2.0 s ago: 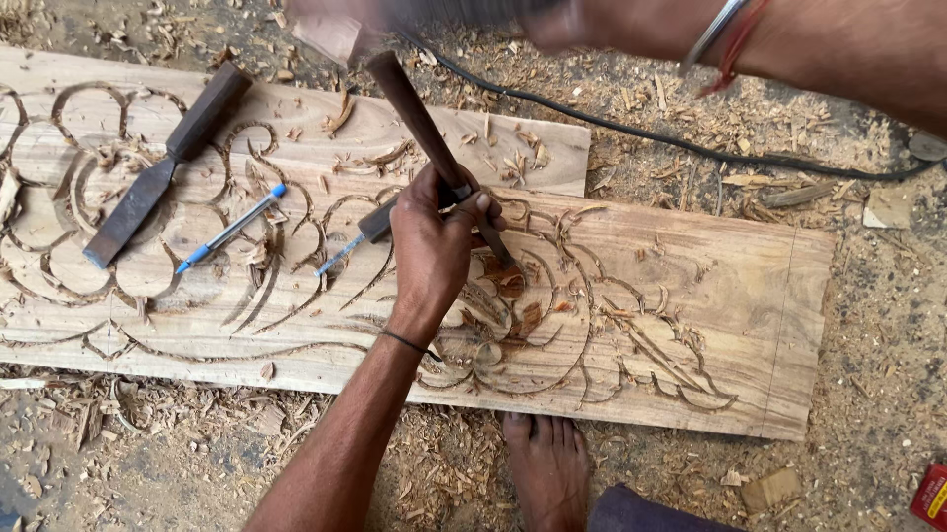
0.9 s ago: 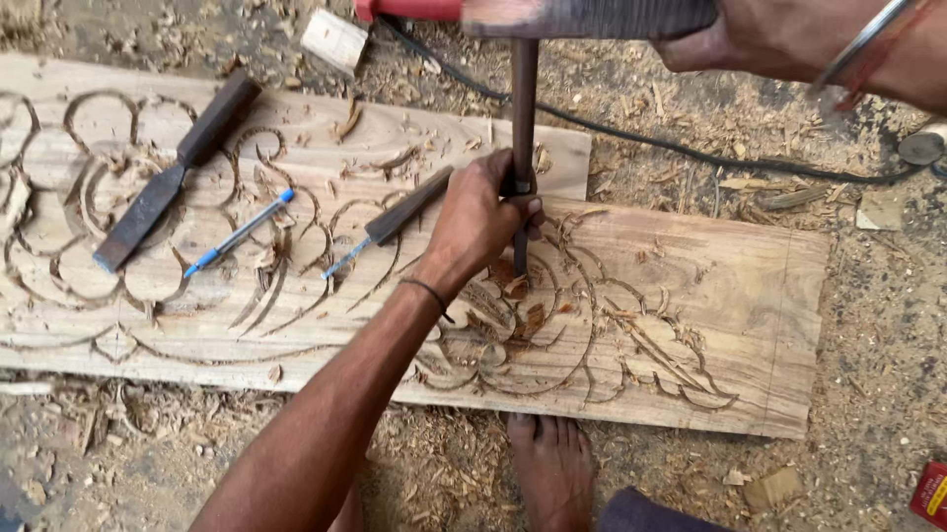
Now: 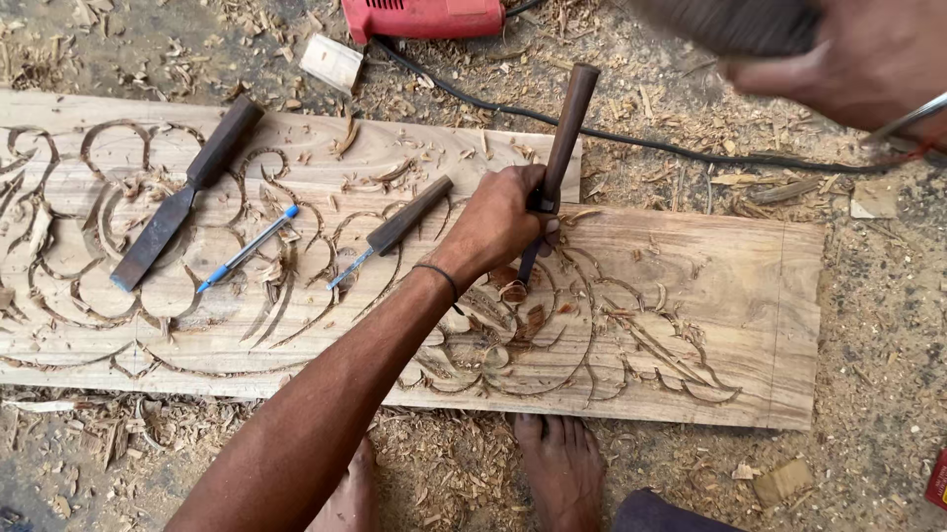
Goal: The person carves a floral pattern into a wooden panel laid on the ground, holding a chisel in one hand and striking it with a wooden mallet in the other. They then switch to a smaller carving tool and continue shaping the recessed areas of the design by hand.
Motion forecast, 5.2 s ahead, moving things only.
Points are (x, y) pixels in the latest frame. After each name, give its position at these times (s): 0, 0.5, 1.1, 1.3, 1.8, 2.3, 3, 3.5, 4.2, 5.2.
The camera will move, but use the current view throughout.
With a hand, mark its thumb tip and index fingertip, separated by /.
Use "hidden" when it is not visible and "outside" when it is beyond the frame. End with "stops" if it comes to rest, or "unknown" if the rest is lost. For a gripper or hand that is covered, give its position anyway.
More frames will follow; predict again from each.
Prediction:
long chisel with round dark wooden handle: (556, 173) (546, 191) (451, 159) (449, 157) (475, 147) (478, 158) (467, 157) (488, 150) (493, 153) (497, 154)
wooden block mallet: (747, 24) (713, 66) (639, 43) hidden hidden hidden hidden (544, 13) (574, 5) (577, 8)
left hand: (545, 215)/(544, 212) (553, 242)/(550, 230) (472, 190)/(471, 185) (475, 192)/(475, 187) (497, 190)/(496, 186) (496, 197)/(496, 190) (491, 194)/(488, 187) (506, 191)/(507, 185) stops
right hand: (529, 415)/(552, 418) (521, 421)/(544, 408) (534, 414)/(557, 409) (534, 424)/(549, 414) (544, 436)/(548, 404) (550, 434)/(559, 415) (541, 432)/(554, 409) (541, 431)/(553, 405) (542, 427)/(554, 400) (551, 425)/(545, 409)

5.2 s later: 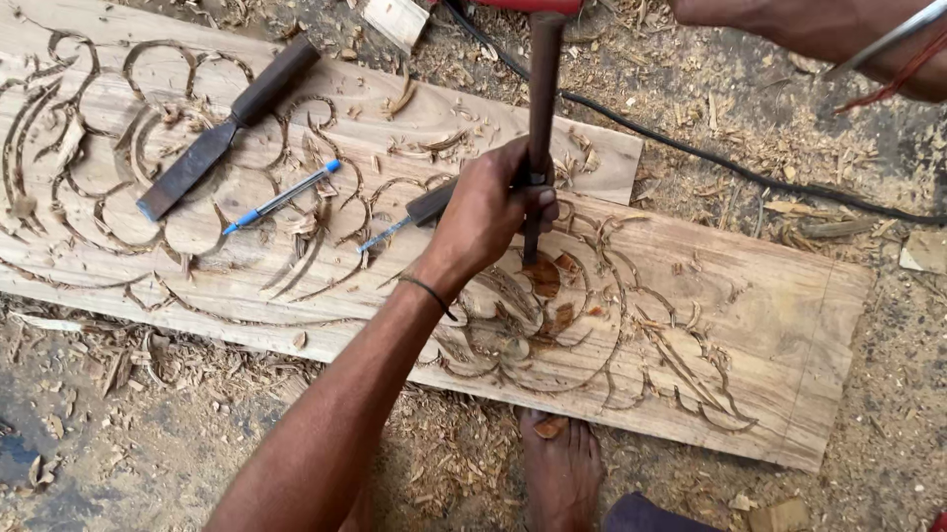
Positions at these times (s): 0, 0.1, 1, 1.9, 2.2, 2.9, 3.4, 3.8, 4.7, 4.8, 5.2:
long chisel with round dark wooden handle: (540, 142) (543, 142) (540, 145) (521, 144) (537, 144) (556, 158) (570, 169) (588, 179) (573, 157) (578, 159) (585, 168)
wooden block mallet: (642, 5) (642, 5) (653, 2) (603, 20) (619, 20) (661, 22) (690, 33) (804, 36) (810, 75) (761, 79) (809, 79)
left hand: (542, 183)/(545, 181) (542, 186)/(546, 184) (542, 193)/(542, 188) (534, 186)/(538, 181) (541, 185)/(546, 184) (550, 205)/(557, 195) (556, 218)/(570, 210) (577, 222)/(580, 221) (565, 206)/(560, 203) (565, 206)/(566, 208) (569, 210)/(574, 212)
right hand: (541, 423)/(537, 406) (538, 427)/(540, 404) (535, 420)/(538, 400) (527, 428)/(523, 398) (531, 429)/(528, 405) (530, 428)/(527, 396) (530, 427)/(529, 397) (518, 421)/(548, 410) (529, 447)/(517, 417) stops

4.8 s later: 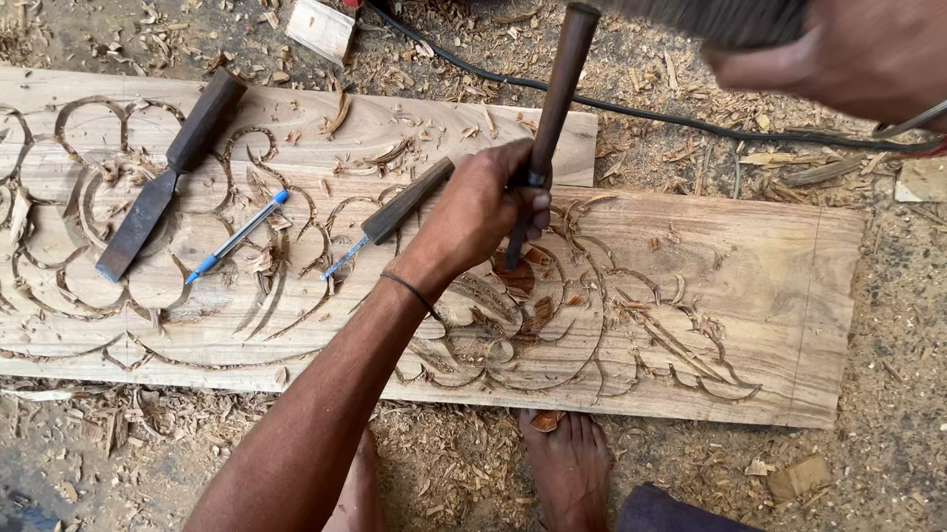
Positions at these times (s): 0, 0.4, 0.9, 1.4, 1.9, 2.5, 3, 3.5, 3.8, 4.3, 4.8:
long chisel with round dark wooden handle: (546, 139) (555, 147) (573, 166) (570, 152) (590, 165) (573, 157) (599, 176) (616, 223) (542, 143) (580, 173) (561, 163)
wooden block mallet: (732, 18) (783, 9) (760, 18) (801, 19) (811, 38) (810, 44) (789, 62) (803, 96) (775, 122) (809, 86) (798, 97)
left hand: (541, 189)/(543, 192) (546, 193)/(552, 194) (551, 211)/(555, 220) (558, 204)/(560, 206) (580, 213)/(576, 215) (563, 202)/(564, 205) (583, 218)/(584, 222) (586, 258)/(582, 273) (552, 199)/(549, 185) (570, 219)/(564, 218) (543, 212)/(546, 209)
right hand: (542, 426)/(529, 391) (544, 429)/(534, 396) (546, 413)/(544, 391) (549, 427)/(535, 393) (553, 424)/(538, 393) (549, 431)/(526, 391) (540, 411)/(541, 394) (541, 410)/(536, 384) (540, 415)/(527, 385) (524, 407)/(538, 393) (538, 418)/(524, 383)

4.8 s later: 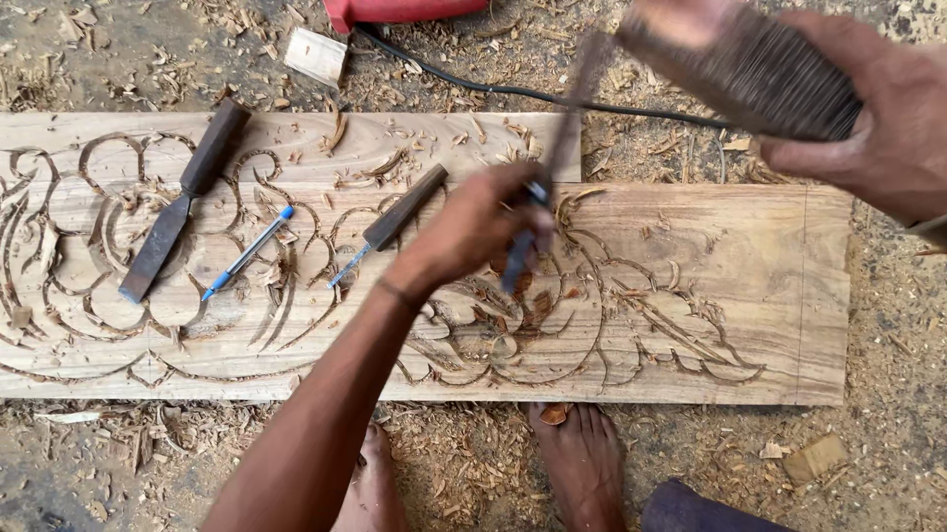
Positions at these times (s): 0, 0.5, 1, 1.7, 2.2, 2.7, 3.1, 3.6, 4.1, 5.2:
long chisel with round dark wooden handle: (553, 166) (431, 150) (437, 175) (476, 200) (483, 235) (426, 194) (450, 195) (418, 220) (423, 205) hidden
wooden block mallet: (784, 86) (725, 73) (716, 73) (704, 52) (619, 107) (720, 40) (704, 45) (693, 55) (688, 60) (651, 145)
left hand: (540, 214)/(543, 211) (478, 178)/(470, 171) (492, 226)/(452, 190) (516, 241)/(479, 225) (513, 246)/(491, 241) (491, 217)/(480, 213) (481, 218)/(479, 209) (454, 226)/(457, 218) (469, 224)/(462, 209) (507, 281)/(513, 269)
right hand: (554, 422)/(538, 388) (566, 426)/(543, 395) (564, 423)/(541, 389) (558, 419)/(534, 381) (561, 413)/(537, 375) (551, 420)/(538, 378) (556, 419)/(530, 376) (558, 422)/(527, 379) (538, 409)/(543, 379) (536, 422)/(531, 373)

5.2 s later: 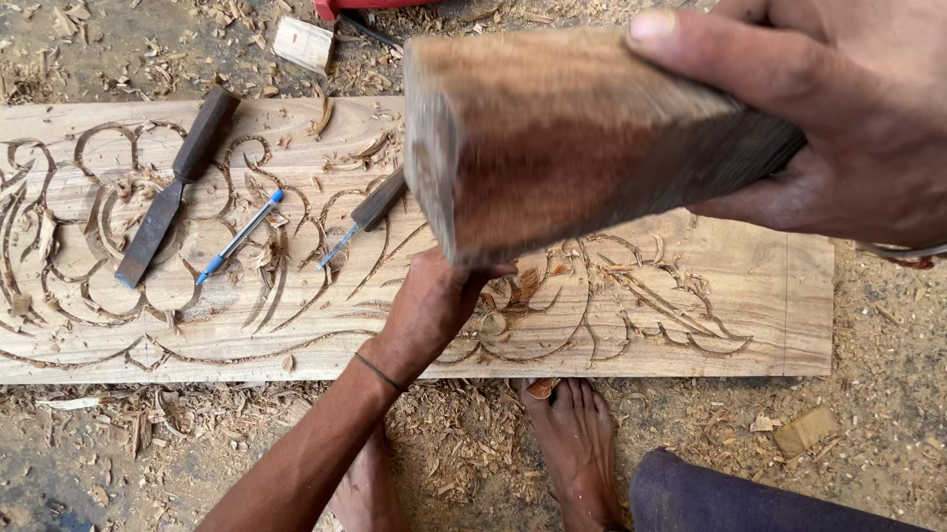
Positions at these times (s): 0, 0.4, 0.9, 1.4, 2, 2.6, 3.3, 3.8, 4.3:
long chisel with round dark wooden handle: hidden hidden (471, 263) (439, 232) (400, 193) (444, 214) (496, 238) (439, 170) (446, 148)
wooden block mallet: (644, 133) (632, 137) (633, 135) (649, 171) (625, 152) (654, 142) (693, 96) (719, 55) (709, 68)
left hand: (501, 268)/(506, 255) (485, 266)/(494, 251) (484, 277)/(497, 263) (485, 286)/(494, 278) (462, 216)/(451, 209) (491, 251)/(498, 238) (507, 262)/(492, 253) (478, 199)/(486, 187) (473, 192)/(476, 185)
right hand: (536, 411)/(529, 363) (537, 408)/(528, 362) (551, 409)/(528, 362) (558, 408)/(532, 369) (527, 377)/(560, 369) (524, 375)/(556, 377) (549, 404)/(548, 380) (526, 380)/(563, 374) (531, 402)/(569, 414)

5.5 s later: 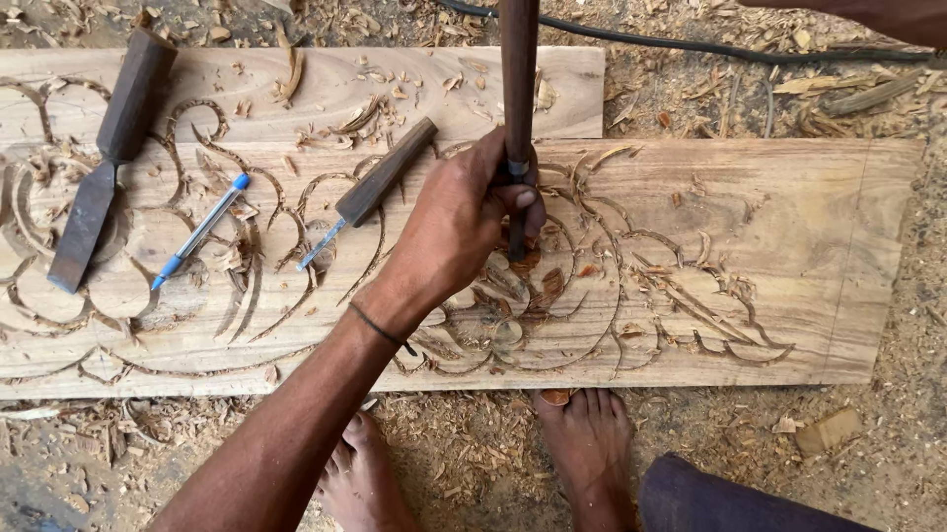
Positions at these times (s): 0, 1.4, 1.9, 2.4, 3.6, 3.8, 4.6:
long chisel with round dark wooden handle: (518, 118) (521, 109) (565, 121) (586, 124) (392, 147) (314, 141) (300, 160)
wooden block mallet: hidden hidden outside outside (715, 128) (720, 167) (734, 176)
small narrow carving chisel: (367, 194) (367, 194) (367, 194) (367, 194) (367, 194) (367, 194) (477, 189)
left hand: (520, 185)/(529, 183) (530, 170)/(535, 165) (553, 181)/(558, 185) (556, 174)/(571, 178) (406, 188)/(404, 188) (326, 184)/(299, 175) (502, 180)/(484, 157)
right hand: (541, 384)/(577, 393) (538, 384)/(568, 357) (542, 383)/(572, 364) (530, 379)/(577, 365) (562, 384)/(546, 352) (558, 379)/(547, 339) (565, 391)/(546, 352)

